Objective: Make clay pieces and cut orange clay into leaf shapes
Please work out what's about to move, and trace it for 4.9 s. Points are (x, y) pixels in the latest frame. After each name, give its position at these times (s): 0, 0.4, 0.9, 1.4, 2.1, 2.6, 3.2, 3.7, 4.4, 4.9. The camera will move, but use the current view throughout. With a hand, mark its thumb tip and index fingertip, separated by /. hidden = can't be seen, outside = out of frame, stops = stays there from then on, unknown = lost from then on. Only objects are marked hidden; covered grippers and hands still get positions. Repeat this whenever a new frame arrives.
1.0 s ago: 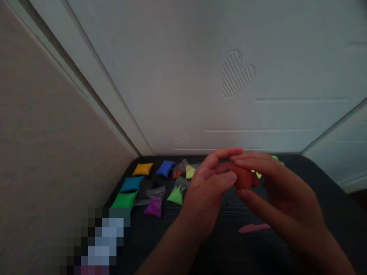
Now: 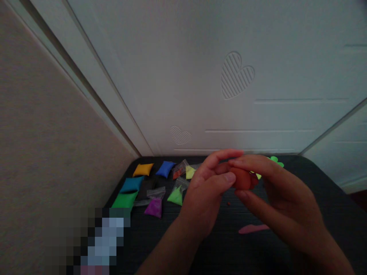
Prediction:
right hand: (239, 195)/(234, 166) (239, 196)/(236, 166) (238, 195)/(232, 166) (238, 196)/(232, 167) (236, 196)/(231, 167) (235, 195)/(231, 168) (233, 195)/(228, 168) (233, 194)/(228, 168) stops

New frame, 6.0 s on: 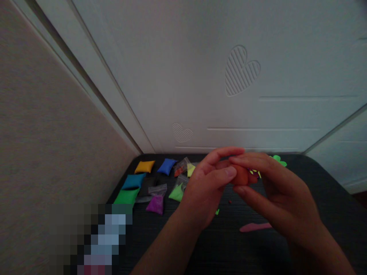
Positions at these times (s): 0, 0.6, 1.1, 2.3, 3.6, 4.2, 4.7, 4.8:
orange clay lump: (241, 175) (242, 171) (243, 171) (233, 170) (242, 177) (245, 173) stops
left hand: (238, 169)/(244, 151) (246, 180)/(240, 148) (247, 181)/(241, 149) (234, 170)/(235, 150) (246, 187)/(238, 149) (237, 176)/(237, 148) (243, 177)/(236, 148) (243, 179)/(236, 148)
right hand: (237, 190)/(233, 164) (241, 185)/(237, 162) (241, 181)/(236, 163) (231, 181)/(226, 163) (241, 185)/(236, 167) (245, 184)/(244, 161) (245, 182)/(243, 164) (247, 181)/(244, 166)

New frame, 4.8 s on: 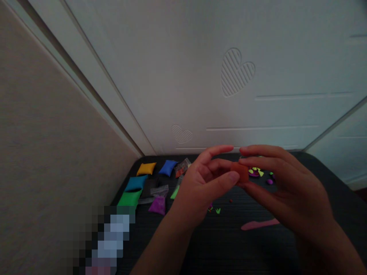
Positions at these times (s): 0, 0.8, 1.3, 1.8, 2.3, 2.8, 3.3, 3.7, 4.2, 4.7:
right hand: (244, 179)/(241, 165) (238, 184)/(231, 164) (238, 182)/(230, 166) (237, 185)/(230, 168) (237, 184)/(231, 168) (235, 186)/(228, 168) (236, 186)/(228, 168) (232, 186)/(226, 166) stops

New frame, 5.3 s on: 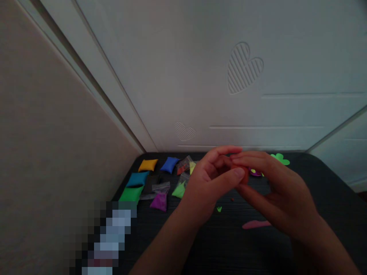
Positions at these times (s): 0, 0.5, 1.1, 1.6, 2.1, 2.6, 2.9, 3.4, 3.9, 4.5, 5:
orange clay lump: (242, 173) (242, 173) (240, 174) (238, 174) (236, 171) (236, 170) (237, 170) (239, 170) (238, 170) (238, 170) (232, 170)
left hand: (245, 172)/(243, 151) (241, 169)/(242, 150) (240, 169)/(242, 151) (239, 167)/(241, 151) (241, 170)/(237, 145) (242, 172)/(237, 146) (245, 174)/(239, 147) (244, 175)/(236, 145) (242, 173)/(237, 146) (245, 172)/(241, 147) (247, 174)/(241, 149)
right hand: (236, 184)/(231, 165) (236, 184)/(231, 164) (236, 186)/(230, 165) (234, 185)/(228, 166) (234, 181)/(226, 163) (235, 182)/(227, 164) (236, 183)/(229, 164) (237, 182)/(230, 161) (236, 182)/(229, 162) (235, 182)/(229, 163) (231, 183)/(223, 166)

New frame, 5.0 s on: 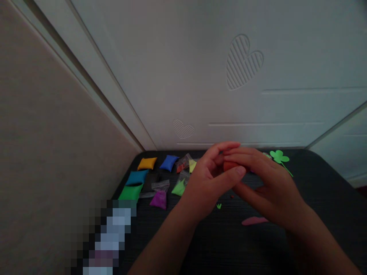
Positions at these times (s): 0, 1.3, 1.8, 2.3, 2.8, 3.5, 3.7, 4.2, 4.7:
left hand: (247, 172)/(240, 145) (245, 170)/(244, 147) (246, 172)/(247, 147) (248, 171)/(250, 146) (248, 173)/(250, 147) (245, 172)/(249, 148) stops
right hand: (231, 180)/(222, 163) (233, 181)/(225, 165) (232, 181)/(224, 166) (232, 183)/(225, 167) (232, 184)/(225, 167) stops

